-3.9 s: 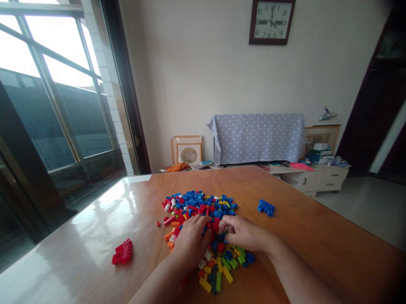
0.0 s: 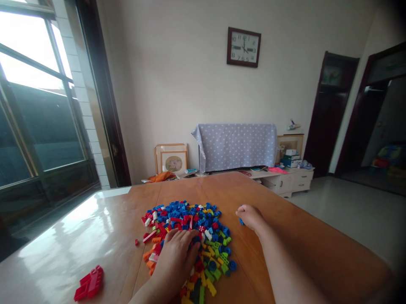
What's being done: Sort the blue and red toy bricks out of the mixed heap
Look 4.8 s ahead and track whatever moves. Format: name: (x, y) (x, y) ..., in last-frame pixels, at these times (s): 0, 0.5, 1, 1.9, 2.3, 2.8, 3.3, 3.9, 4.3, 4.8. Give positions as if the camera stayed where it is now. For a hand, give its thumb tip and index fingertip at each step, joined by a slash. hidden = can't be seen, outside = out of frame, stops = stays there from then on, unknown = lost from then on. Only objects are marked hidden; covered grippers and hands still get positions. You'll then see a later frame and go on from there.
blue toy brick: (241, 222) (242, 214) hidden hidden hidden hidden hidden hidden hidden hidden
left hand: (198, 244)/(202, 237) (196, 243)/(200, 234) (194, 244)/(196, 237) (198, 245)/(197, 226) (198, 244)/(197, 228) (192, 239)/(192, 226) (183, 234)/(183, 226) (192, 246)/(192, 239) (184, 238)/(188, 238) (180, 229)/(185, 230)
right hand: (238, 213)/(239, 216) (243, 213)/(243, 216) (238, 206)/(236, 207) (208, 229)/(209, 225) (237, 218)/(237, 220) (233, 213)/(230, 210) (228, 211)/(226, 207) (204, 245)/(197, 229) (205, 235)/(197, 228) (211, 220)/(205, 211)

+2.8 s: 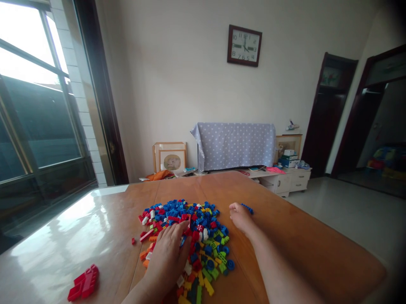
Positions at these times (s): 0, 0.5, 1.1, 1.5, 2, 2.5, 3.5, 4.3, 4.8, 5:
red toy brick: hidden hidden hidden hidden hidden (158, 235) (184, 242) (190, 237) (168, 227) (156, 226)
left hand: (190, 238)/(190, 225) (181, 233)/(181, 225) (190, 245)/(190, 238) (182, 237)/(186, 236) (178, 228)/(183, 229) (157, 217)/(162, 218) (185, 230)/(184, 228) (190, 233)/(190, 232) (165, 236)/(171, 224) (156, 234)/(160, 225)
right hand: (231, 212)/(228, 208) (227, 210)/(224, 206) (202, 244)/(195, 228) (203, 234)/(195, 226) (210, 219)/(204, 210) (210, 217)/(206, 213) (190, 244)/(186, 242) (197, 234)/(194, 235) stops

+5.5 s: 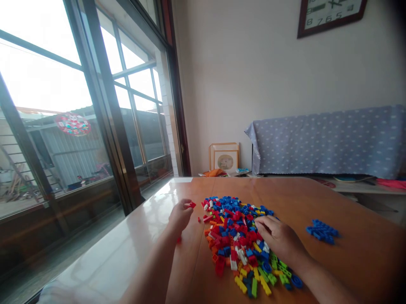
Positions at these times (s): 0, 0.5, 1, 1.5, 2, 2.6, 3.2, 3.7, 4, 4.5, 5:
red toy brick: (219, 266) (219, 266) (219, 266) (219, 266) (221, 261) (173, 219) hidden hidden hidden hidden hidden
left hand: (192, 210)/(191, 205) (177, 218)/(176, 221) (181, 224)/(181, 222) (194, 219)/(191, 221) (227, 276)/(226, 262) (175, 220)/(175, 220) (175, 211)/(174, 209) unknown
right hand: (259, 224)/(255, 225) (259, 225)/(254, 226) (259, 224)/(254, 226) (259, 224)/(255, 226) (259, 225)/(255, 226) (258, 225)/(254, 226) (260, 223)/(256, 226) (250, 240)/(247, 222) (256, 232)/(252, 217) (263, 218)/(260, 211) (271, 210)/(265, 208)

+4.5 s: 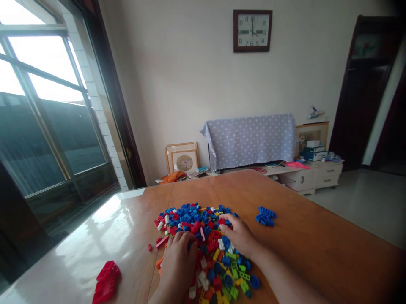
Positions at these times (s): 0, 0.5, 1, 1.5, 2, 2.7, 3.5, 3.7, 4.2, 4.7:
blue toy brick: hidden hidden hidden hidden hidden hidden (235, 226) (252, 227) hidden hidden
left hand: (195, 242)/(197, 242) (196, 239)/(198, 242) (190, 233)/(188, 249) (183, 229)/(185, 241) (178, 226)/(184, 233) (199, 248)/(198, 241) (195, 242)/(197, 237) (195, 242)/(196, 237) (196, 242)/(198, 239) (214, 261)/(208, 239)
right hand: (222, 225)/(219, 217) (228, 215)/(222, 213) (231, 220)/(228, 221) (226, 225)/(223, 229) (219, 235)/(215, 234) (231, 219)/(226, 217) (236, 230)/(236, 227) (251, 220)/(249, 216) (254, 220)/(254, 223) (232, 222)/(228, 216)

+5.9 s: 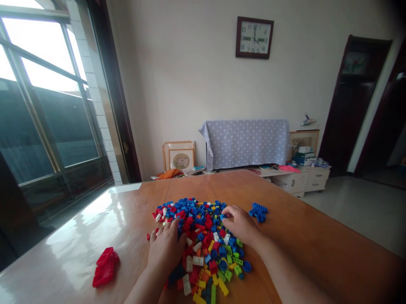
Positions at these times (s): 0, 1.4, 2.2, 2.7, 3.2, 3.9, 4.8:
left hand: (184, 233)/(181, 221) (183, 234)/(185, 223) (187, 231)/(193, 222) (207, 239)/(209, 217) (206, 237)/(207, 217) (198, 232)/(201, 218) (198, 233)/(202, 220)
right hand: (227, 221)/(224, 217) (233, 214)/(228, 211) (221, 220)/(216, 221) (209, 235)/(206, 227) (245, 217)/(242, 218) (257, 198)/(259, 197) (245, 210)/(250, 206)

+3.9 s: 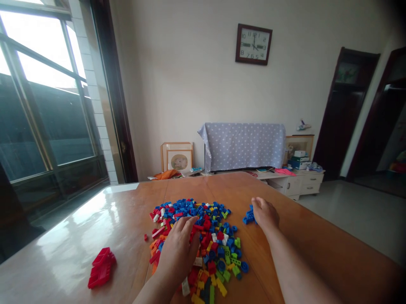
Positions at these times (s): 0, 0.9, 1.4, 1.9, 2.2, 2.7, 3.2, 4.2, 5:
small cluster of blue bricks: (251, 215) (256, 211) (258, 217) (261, 223) (260, 224) (266, 225) stops
handful of blue bricks: hidden hidden hidden hidden hidden hidden (191, 209) (193, 222) (201, 235)
left hand: (198, 233)/(201, 219) (198, 234)/(201, 221) (198, 235)/(202, 222) (199, 234)/(202, 223) (190, 228)/(193, 220) (186, 233)/(187, 224) (200, 245)/(187, 221) (196, 246)/(179, 219) (198, 243)/(186, 224)
right hand: (255, 200)/(257, 199) (243, 212)/(248, 208) (253, 219)/(253, 213) (264, 208)/(261, 208) (264, 207)/(260, 208) (225, 212)/(221, 211) (183, 201)/(185, 201) (183, 215)/(183, 216) (207, 235)/(199, 234)

